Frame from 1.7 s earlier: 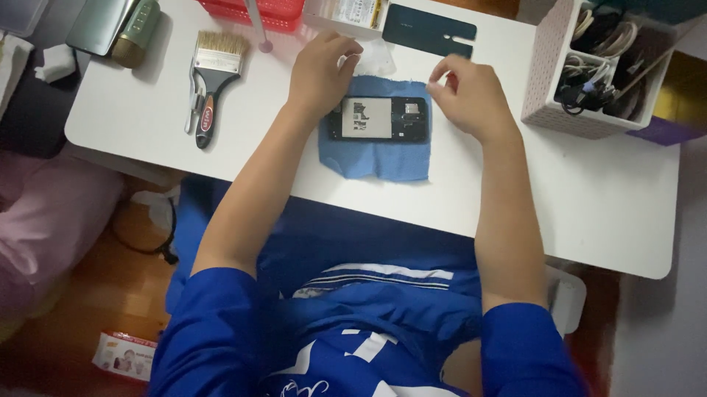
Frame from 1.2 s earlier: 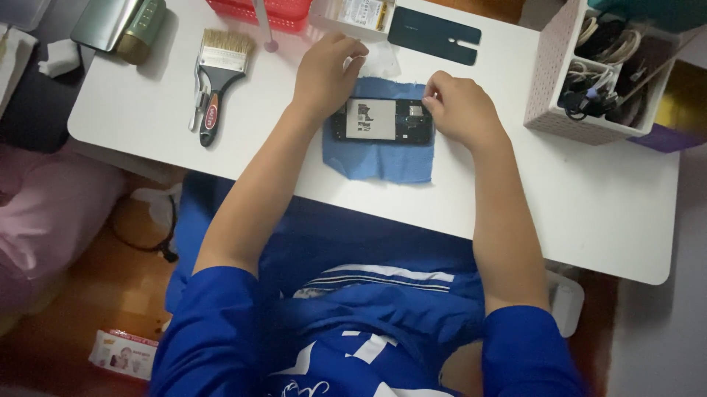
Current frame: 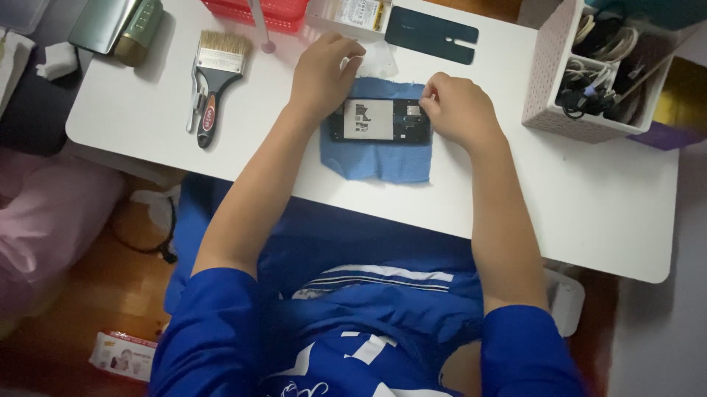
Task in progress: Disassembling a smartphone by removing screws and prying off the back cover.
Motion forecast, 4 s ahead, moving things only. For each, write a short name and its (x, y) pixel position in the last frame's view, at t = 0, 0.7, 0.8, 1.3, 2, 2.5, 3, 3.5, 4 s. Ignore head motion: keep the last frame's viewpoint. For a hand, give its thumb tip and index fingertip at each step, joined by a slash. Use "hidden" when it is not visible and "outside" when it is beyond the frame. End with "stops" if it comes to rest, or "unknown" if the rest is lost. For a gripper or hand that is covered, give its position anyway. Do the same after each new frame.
small red screwdriver: hidden hidden hidden (471, 58) (448, 78) (445, 77) (442, 76) (440, 77) (433, 76)
right hand: (430, 101)/(429, 105) (434, 103)/(432, 106) (439, 104)/(432, 107) (461, 59)/(455, 50) (447, 49)/(457, 51) (444, 50)/(455, 52) (432, 58)/(441, 33) (431, 58)/(432, 47) (437, 58)/(438, 34)

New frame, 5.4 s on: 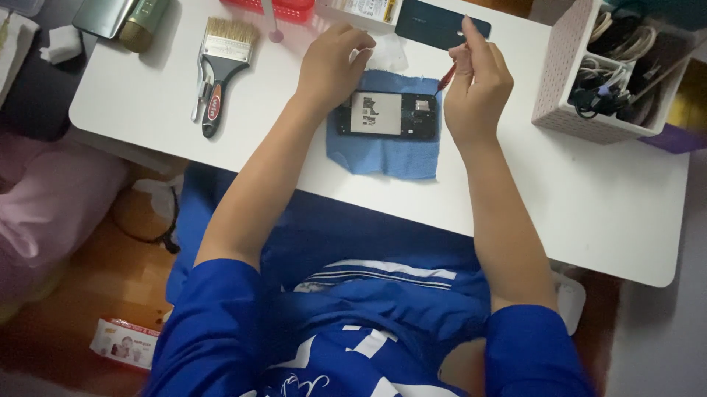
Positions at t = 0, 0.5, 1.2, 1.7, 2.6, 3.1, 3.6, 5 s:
right hand: (466, 49)/(466, 22) (463, 51)/(463, 23) (468, 48)/(473, 21) (466, 49)/(472, 19) (457, 50)/(456, 20) (438, 56)/(447, 25) (467, 46)/(472, 17) (446, 94)/(444, 101)

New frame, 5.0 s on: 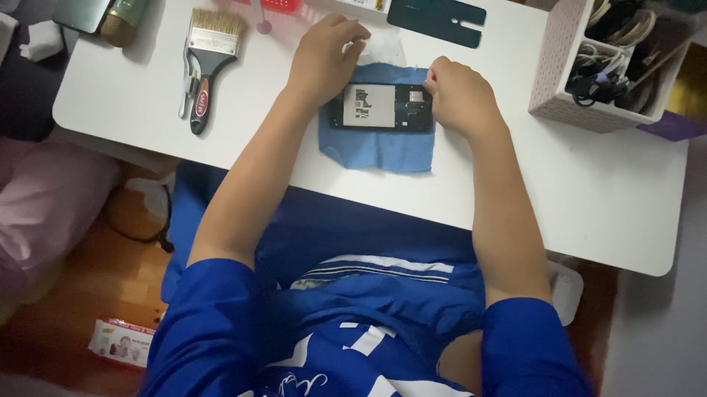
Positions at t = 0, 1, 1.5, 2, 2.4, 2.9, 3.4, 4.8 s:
small red screwdriver: hidden hidden hidden hidden hidden (467, 45) (447, 63) (449, 69)
small clear plastic box: (383, 46) (383, 46) (378, 41) (389, 70) (385, 83) (390, 57) (384, 56) (383, 55)
left hand: (358, 41)/(365, 37) (356, 43)/(365, 39) (354, 27)/(359, 25) (386, 51)/(385, 46) (393, 64)/(392, 61) (376, 43)/(375, 44) (367, 40)/(367, 43) (366, 40)/(365, 40)
right hand: (439, 86)/(437, 93) (451, 82)/(442, 89) (443, 58)/(440, 67) (411, 64)/(414, 73) (403, 71)/(406, 74) (451, 34)/(439, 42) (458, 33)/(449, 51) (453, 31)/(451, 60)

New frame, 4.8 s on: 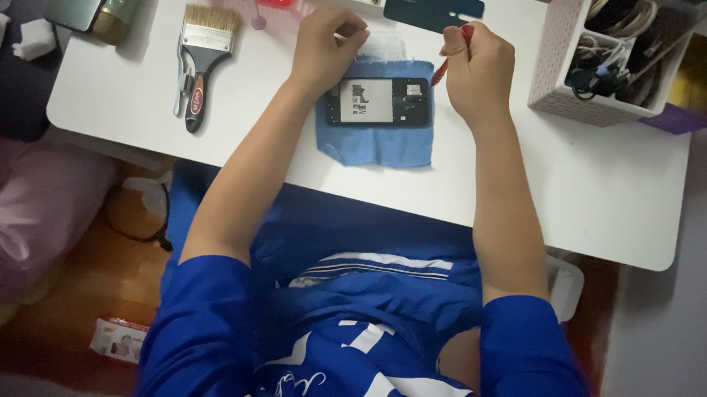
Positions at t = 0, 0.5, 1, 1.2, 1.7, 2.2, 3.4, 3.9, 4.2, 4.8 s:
small red screwdriver: (447, 62) (448, 61) (442, 59) (441, 59) (436, 58) (437, 49) (419, 69) (420, 75) (432, 59) (437, 58)
right hand: (451, 22)/(449, 53) (452, 24)/(452, 52) (450, 25)/(450, 53) (447, 24)/(446, 52) (421, 46)/(426, 37) (426, 38)/(435, 10) (428, 48)/(419, 24) (431, 39)/(430, 15) (443, 36)/(446, 14) (457, 36)/(456, 10)

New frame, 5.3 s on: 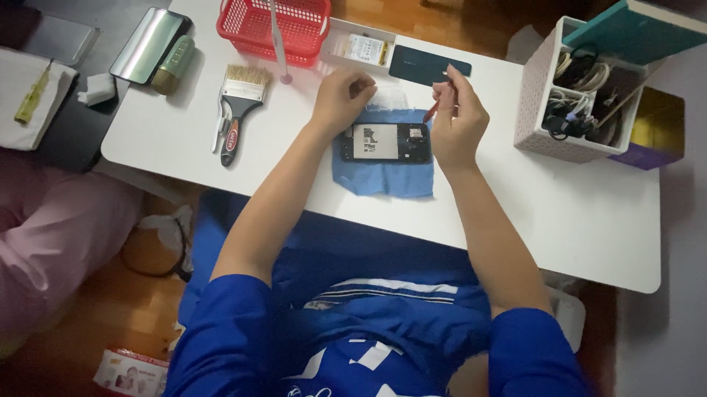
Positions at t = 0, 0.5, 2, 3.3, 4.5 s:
right hand: (447, 89)/(449, 69) (449, 87)/(446, 69) (441, 90)/(444, 68) (435, 93)/(434, 67) (427, 90)/(435, 67)

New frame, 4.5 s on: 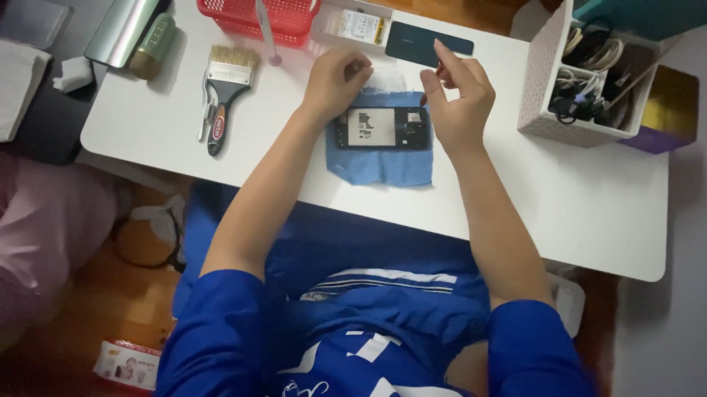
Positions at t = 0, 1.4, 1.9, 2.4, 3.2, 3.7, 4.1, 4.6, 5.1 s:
small red screwdriver: (434, 81) (437, 80) (441, 79) (420, 77) (417, 76) (435, 84) (428, 86) stops
right hand: (427, 71)/(435, 45) (435, 73)/(444, 43) (451, 67)/(458, 36) (434, 70)/(443, 58) (432, 73)/(437, 67) (444, 66)/(454, 41) (428, 71)/(431, 54) stops

